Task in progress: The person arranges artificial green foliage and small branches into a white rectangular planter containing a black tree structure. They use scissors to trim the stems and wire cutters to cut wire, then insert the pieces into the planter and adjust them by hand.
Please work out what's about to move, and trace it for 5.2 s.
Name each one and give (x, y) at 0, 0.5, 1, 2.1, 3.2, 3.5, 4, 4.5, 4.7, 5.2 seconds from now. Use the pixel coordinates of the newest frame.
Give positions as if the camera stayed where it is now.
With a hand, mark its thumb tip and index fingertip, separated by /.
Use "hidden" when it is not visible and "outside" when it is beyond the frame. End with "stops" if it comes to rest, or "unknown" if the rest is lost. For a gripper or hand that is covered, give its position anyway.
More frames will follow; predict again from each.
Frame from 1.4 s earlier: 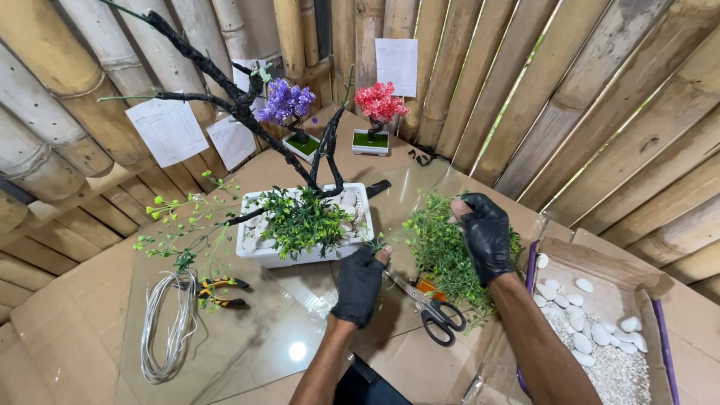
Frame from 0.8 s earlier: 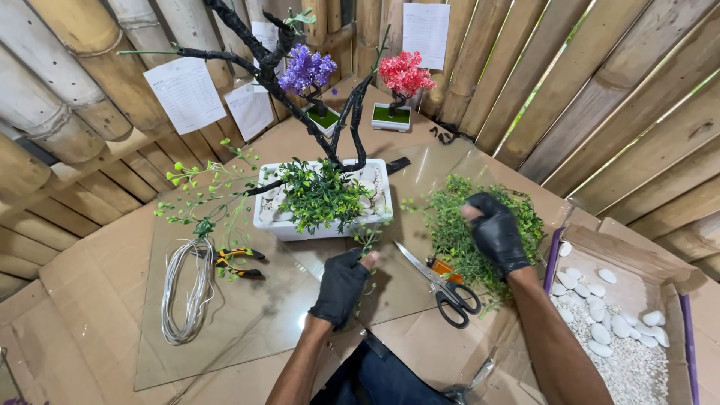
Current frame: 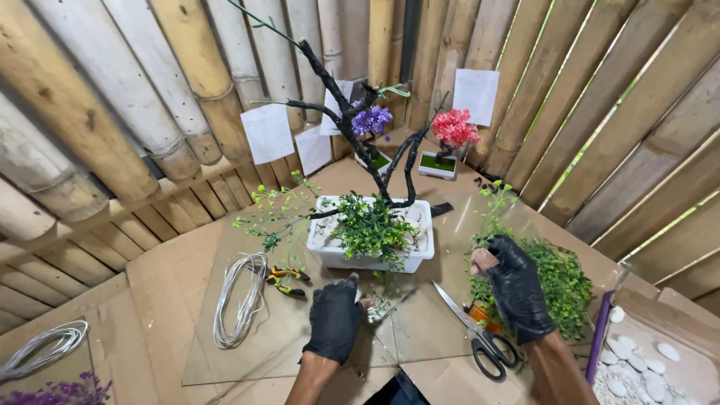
yellow-green artificial leaf sprig: (495, 208) (450, 201) (403, 174) (360, 162) (375, 165) (376, 163) (379, 158) (380, 162) (393, 152) (394, 159)
left hand: (371, 304)/(355, 276) (384, 256)/(379, 235) (393, 195)/(380, 177) (367, 173)/(358, 172) (377, 169)/(370, 164) (377, 166)/(368, 165) (382, 168)/(371, 178) (381, 169)/(370, 176) (378, 168)/(367, 163) (376, 171)/(362, 152)
right hand: (476, 251)/(479, 261) (416, 217)/(419, 219) (396, 197)/(401, 188) (422, 184)/(427, 180) (396, 175)/(399, 158) (406, 177)/(407, 143) (378, 169)/(384, 160) (380, 170)/(383, 171) (379, 164)/(384, 165) (382, 156)/(387, 155)

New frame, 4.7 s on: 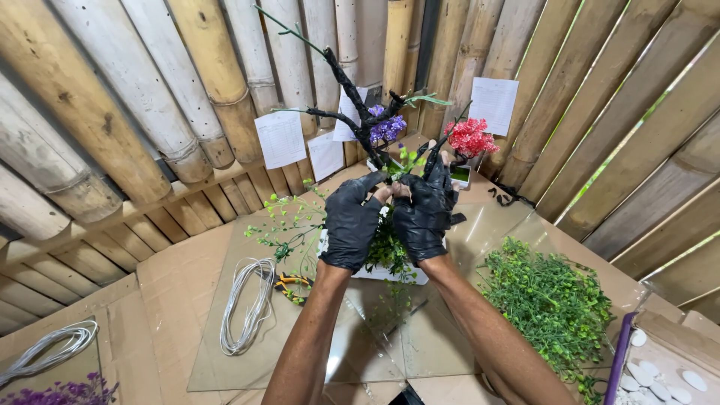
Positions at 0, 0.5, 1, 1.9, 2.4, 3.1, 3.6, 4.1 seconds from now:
right hand: (393, 175)/(397, 176) (396, 169)/(401, 166) (394, 177)/(401, 174) (389, 180)/(401, 179) (395, 175)/(407, 172) (395, 178)/(403, 179) (400, 188)/(411, 180) (390, 180)/(402, 172)

